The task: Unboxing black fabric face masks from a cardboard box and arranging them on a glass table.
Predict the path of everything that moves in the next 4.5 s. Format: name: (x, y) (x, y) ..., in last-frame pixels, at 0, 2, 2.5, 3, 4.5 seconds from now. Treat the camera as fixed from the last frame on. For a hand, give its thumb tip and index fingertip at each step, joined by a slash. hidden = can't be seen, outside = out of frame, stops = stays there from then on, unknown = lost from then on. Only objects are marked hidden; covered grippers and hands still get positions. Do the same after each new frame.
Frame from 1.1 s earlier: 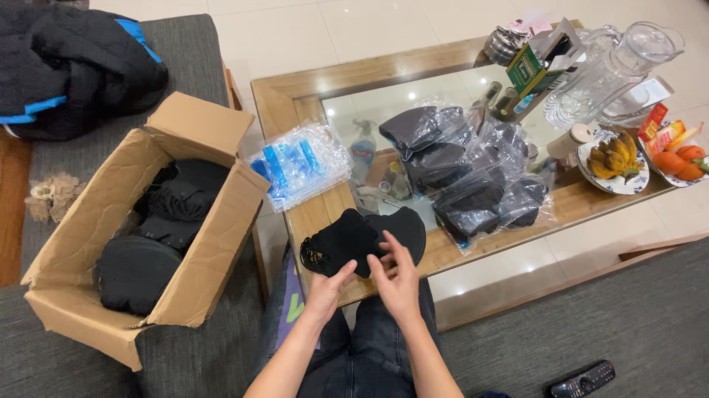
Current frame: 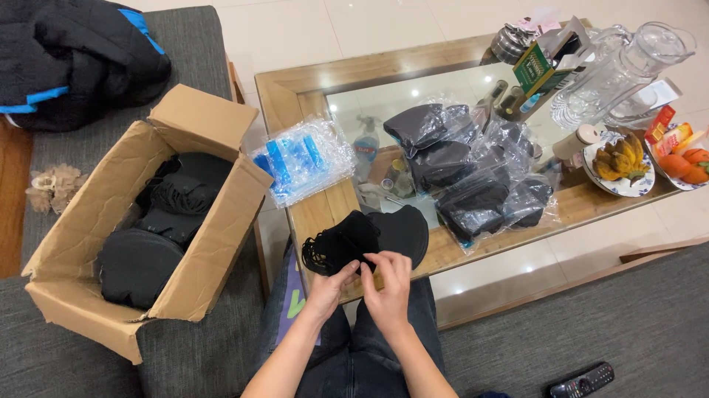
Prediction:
left hand: (356, 265)/(350, 252) (359, 258)/(345, 239) (360, 259)/(347, 240) (356, 263)/(352, 245) (355, 256)/(343, 239)

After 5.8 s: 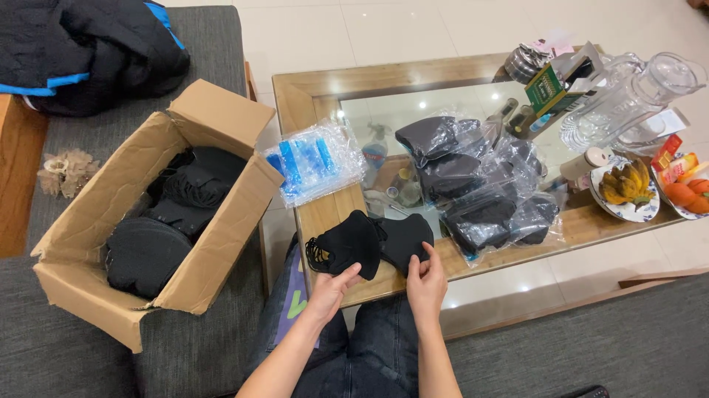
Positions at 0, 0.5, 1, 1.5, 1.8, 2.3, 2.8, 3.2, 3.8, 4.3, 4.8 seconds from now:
black fabric mask: hidden hidden hidden (363, 239) (363, 239) (405, 240) (408, 240) (409, 238) (415, 239) stops
left hand: (365, 264)/(354, 244) (360, 269)/(357, 252) (361, 269)/(357, 253) (361, 270)/(359, 258) (361, 270)/(358, 257) (356, 266)/(353, 252) (359, 267)/(356, 249) (362, 267)/(359, 250) (364, 269)/(357, 250) (363, 269)/(357, 255) (363, 270)/(359, 259)
right hand: (417, 259)/(422, 246) (385, 256)/(387, 233) (372, 259)/(375, 239) (369, 271)/(371, 262) (382, 267)/(381, 261) (415, 259)/(423, 253) (414, 261)/(425, 247) (408, 260)/(420, 244) (378, 260)/(392, 232) (377, 262)/(376, 256) (378, 266)/(376, 260)

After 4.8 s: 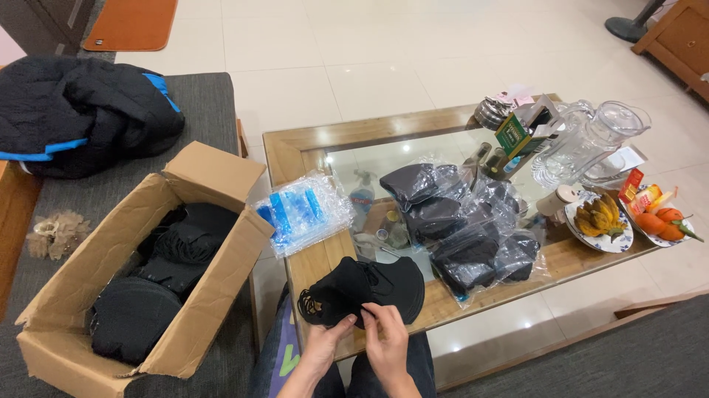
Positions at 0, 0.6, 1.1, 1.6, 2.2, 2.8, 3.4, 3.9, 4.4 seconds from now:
black fabric mask: (351, 284) (395, 283) (396, 287) (396, 286) (401, 285) (401, 285) (401, 285) hidden hidden
black fabric mask: hidden hidden hidden hidden hidden hidden (353, 292) (396, 285) (395, 286)
right hand: (366, 313)/(364, 306) (409, 298)/(413, 298) (408, 301)/(420, 291) (408, 302)/(414, 292) (373, 297)/(371, 280) (362, 308)/(361, 301) (376, 312)/(372, 308) (405, 298)/(413, 292) (405, 300)/(419, 286)

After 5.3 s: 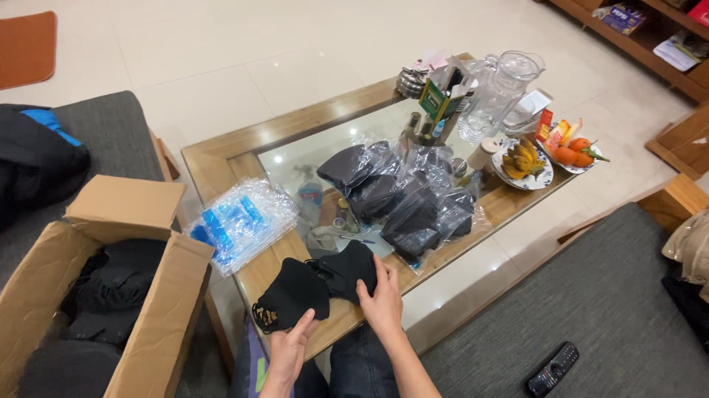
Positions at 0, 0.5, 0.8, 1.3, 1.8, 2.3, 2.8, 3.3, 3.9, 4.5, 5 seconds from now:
stack of black fabric masks: (292, 296) (286, 298) (284, 301) (281, 305) (288, 299) (289, 301) (295, 302) (299, 302) (298, 303) (296, 305) (290, 307)
black fabric mask: (349, 271) (367, 268) (367, 268) (367, 268) (367, 268) hidden hidden hidden hidden hidden hidden
black fabric mask: hidden hidden hidden (302, 284) (331, 268) (350, 271) (351, 269) (359, 267) stops
left hand: (312, 313)/(308, 317) (309, 314)/(300, 294) (308, 315)/(297, 292) (307, 313)/(301, 298) (307, 312)/(295, 295) (308, 314)/(304, 299) (313, 316)/(308, 299) (316, 317)/(307, 298) (319, 317)/(310, 296) (320, 319)/(311, 298) (316, 319)/(305, 299)
right hand: (360, 280)/(374, 256) (303, 287)/(306, 258) (301, 285)/(295, 261) (313, 300)/(311, 296) (349, 286)/(353, 284) (368, 284)/(372, 268) (366, 284)/(368, 270) (342, 293)/(348, 273) (324, 302)/(328, 273) (326, 300)/(330, 287) (328, 311)/(325, 304)

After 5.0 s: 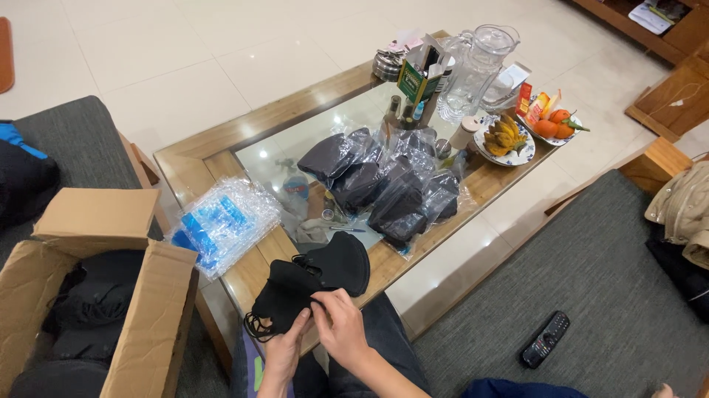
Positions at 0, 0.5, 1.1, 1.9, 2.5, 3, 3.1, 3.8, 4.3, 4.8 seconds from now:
black fabric mask: (294, 282) (330, 259) (339, 260) (342, 256) (342, 256) (342, 256) (342, 256) (342, 256) hidden hidden
black fabric mask: hidden hidden hidden hidden hidden (290, 288) (291, 286) (318, 262) (333, 261) (335, 260)
left hand: (306, 312)/(294, 294) (297, 309)/(290, 292) (303, 311)/(299, 295) (305, 310)/(300, 299) (307, 312)/(296, 292) (304, 312)/(293, 295) (304, 312)/(295, 295) (302, 311)/(300, 308) (304, 311)/(300, 305) (306, 310)/(298, 297)
right hand: (316, 304)/(313, 298) (347, 276)/(349, 278) (355, 275)/(361, 263) (324, 292)/(324, 276) (313, 301)/(310, 276) (313, 305)/(312, 299) (313, 305)/(312, 302) (346, 278)/(348, 273) (355, 274)/(360, 262) (346, 277)/(350, 261)

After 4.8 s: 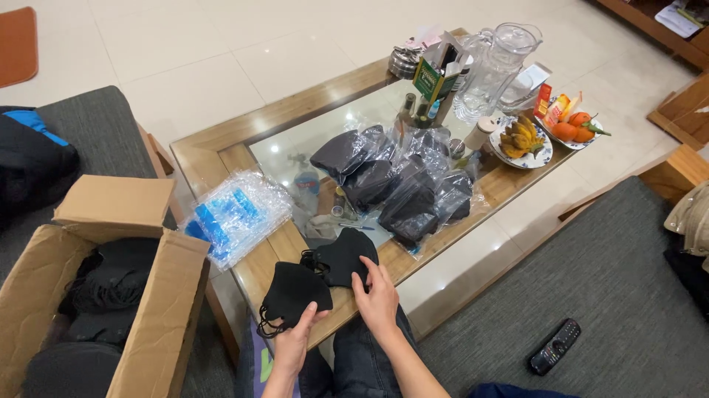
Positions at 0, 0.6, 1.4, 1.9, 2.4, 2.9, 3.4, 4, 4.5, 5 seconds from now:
black fabric mask: hidden hidden (298, 282) (327, 266) (344, 257) (345, 257) (351, 256) stops
black fabric mask: hidden hidden hidden hidden hidden hidden hidden hidden (302, 283) (316, 278)
right hand: (356, 274)/(360, 259) (321, 298)/(323, 275) (321, 300)/(317, 296) (349, 280)/(351, 275) (361, 272)/(367, 262) (361, 271)/(364, 259) (321, 298)/(319, 278) (325, 297)/(325, 274) (321, 303)/(319, 299) (339, 289)/(339, 287)

